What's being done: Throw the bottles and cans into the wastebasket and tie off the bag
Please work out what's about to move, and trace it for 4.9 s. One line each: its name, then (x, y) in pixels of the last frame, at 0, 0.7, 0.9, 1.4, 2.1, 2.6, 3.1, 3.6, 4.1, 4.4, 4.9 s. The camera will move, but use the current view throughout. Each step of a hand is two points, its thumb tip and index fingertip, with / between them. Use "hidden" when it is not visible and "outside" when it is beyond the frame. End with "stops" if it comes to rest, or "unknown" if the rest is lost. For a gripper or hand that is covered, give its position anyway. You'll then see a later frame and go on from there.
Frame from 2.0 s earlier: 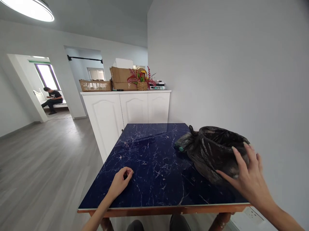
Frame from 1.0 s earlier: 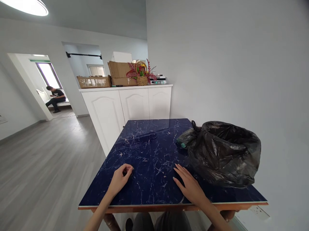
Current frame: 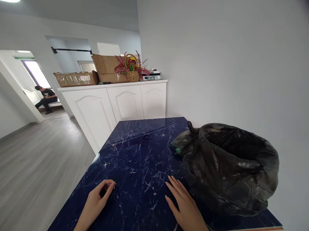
loose black plastic bag: (183, 141) (183, 141) (183, 141) (183, 141) (187, 141) (185, 143) (170, 149) (170, 148) (170, 148) (170, 148) (169, 151)
left hand: (115, 184)/(115, 186) (114, 188)/(116, 188) stops
right hand: (165, 197)/(164, 181) (165, 198)/(165, 182) (165, 198)/(165, 182) (165, 169)/(167, 159) (171, 155)/(178, 145) (165, 158)/(168, 147) (155, 168)/(150, 158) (172, 156)/(170, 146) (169, 156)/(171, 148) (169, 157)/(171, 148) (169, 157)/(170, 155)

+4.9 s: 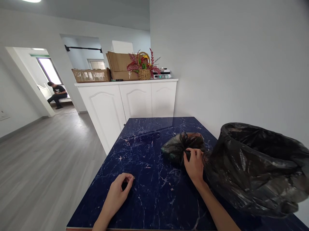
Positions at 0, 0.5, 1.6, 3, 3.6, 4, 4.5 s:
loose black plastic bag: (182, 147) (169, 150) (162, 152) (164, 162) (164, 163) (158, 164) (157, 164)
clear bottle with teal cap: hidden hidden hidden (147, 167) (147, 160) (102, 150) hidden
left hand: (134, 178)/(134, 180) (154, 166)/(157, 163) (144, 137)/(143, 140) (150, 168)/(147, 164) (140, 160)/(138, 157) (85, 130)/(85, 128) unknown
right hand: (185, 152)/(186, 150) (173, 158)/(173, 159) (174, 163)/(171, 151) (184, 171)/(177, 158) (184, 172)/(180, 161) stops

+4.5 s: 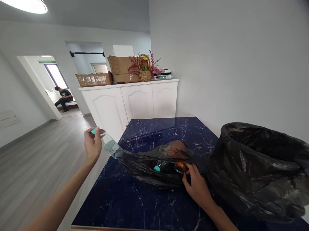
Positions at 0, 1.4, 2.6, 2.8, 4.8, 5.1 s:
loose black plastic bag: (157, 165) (166, 163) (157, 168) (157, 167) (160, 169) (160, 169)
clear bottle with teal cap: (162, 166) (160, 164) (101, 158) (103, 158) (106, 157) (106, 157)
orange soda can: (181, 167) (181, 167) (181, 167) (181, 167) hidden (94, 181)

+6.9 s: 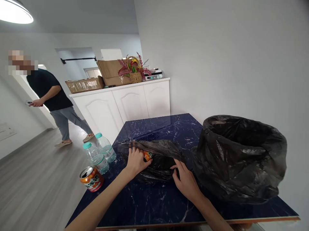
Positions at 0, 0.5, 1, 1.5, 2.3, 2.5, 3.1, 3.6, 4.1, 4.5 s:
loose black plastic bag: (157, 160) (156, 164) (157, 165) (158, 166) (162, 185) (166, 190) (158, 197) (151, 209) (152, 203) (150, 194)
orange soda can: (146, 156) (108, 169) (72, 205) (75, 206) (73, 204) stops
left hand: (152, 160)/(144, 153) (103, 184)/(100, 163) (69, 212)/(67, 194) (75, 201)/(73, 190) (111, 214)/(115, 198) (132, 183)/(136, 169) (109, 174)/(124, 163) (142, 219)/(149, 192) (144, 181)/(143, 166) outside/(173, 222)
right hand: (175, 170)/(171, 156) (177, 169)/(174, 161) (179, 169)/(180, 166) (179, 169)/(178, 166) (181, 222)/(170, 210) (188, 210)/(191, 188) unknown

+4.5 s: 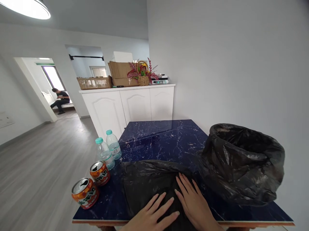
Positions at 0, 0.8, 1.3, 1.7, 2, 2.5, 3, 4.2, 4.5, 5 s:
loose black plastic bag: (157, 189) (164, 193) (160, 192) (159, 191) (162, 190) (158, 187) (158, 189) (182, 185) (182, 187) (184, 191)
left hand: outside/(181, 214) (135, 193)/(143, 191) (128, 187)/(128, 177) (176, 201)/(177, 179) (167, 192)/(168, 174) (144, 188)/(146, 171) (130, 225)/(134, 203) (175, 189)/(176, 178) (184, 196)/(181, 176) (178, 201)/(176, 177)
right hand: (175, 192)/(175, 177) (202, 228)/(191, 198) (189, 186)/(189, 188) (181, 185)/(180, 174) (169, 191)/(168, 175) (173, 187)/(171, 173) (146, 220)/(145, 195) (192, 192)/(210, 176) (192, 209)/(204, 183) (177, 188)/(178, 174)

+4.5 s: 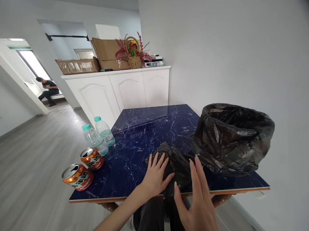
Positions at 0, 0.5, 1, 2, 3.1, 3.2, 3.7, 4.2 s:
loose black plastic bag: (171, 168) (173, 171) (173, 175) (173, 172) (173, 135) (178, 132) (181, 129) (190, 128)
left hand: (173, 176)/(171, 158) (167, 180)/(166, 159) (158, 201)/(160, 171) (166, 184)/(170, 164) (144, 177)/(146, 162) (144, 177)/(145, 162) (146, 175)/(147, 160) (147, 176)/(147, 160)
right hand: (177, 186)/(190, 163) (166, 169)/(169, 157) (188, 199)/(172, 185) (167, 184)/(169, 165) (172, 143)/(175, 139) (177, 138)/(180, 134) (168, 136)/(172, 131) (178, 133)/(185, 131)

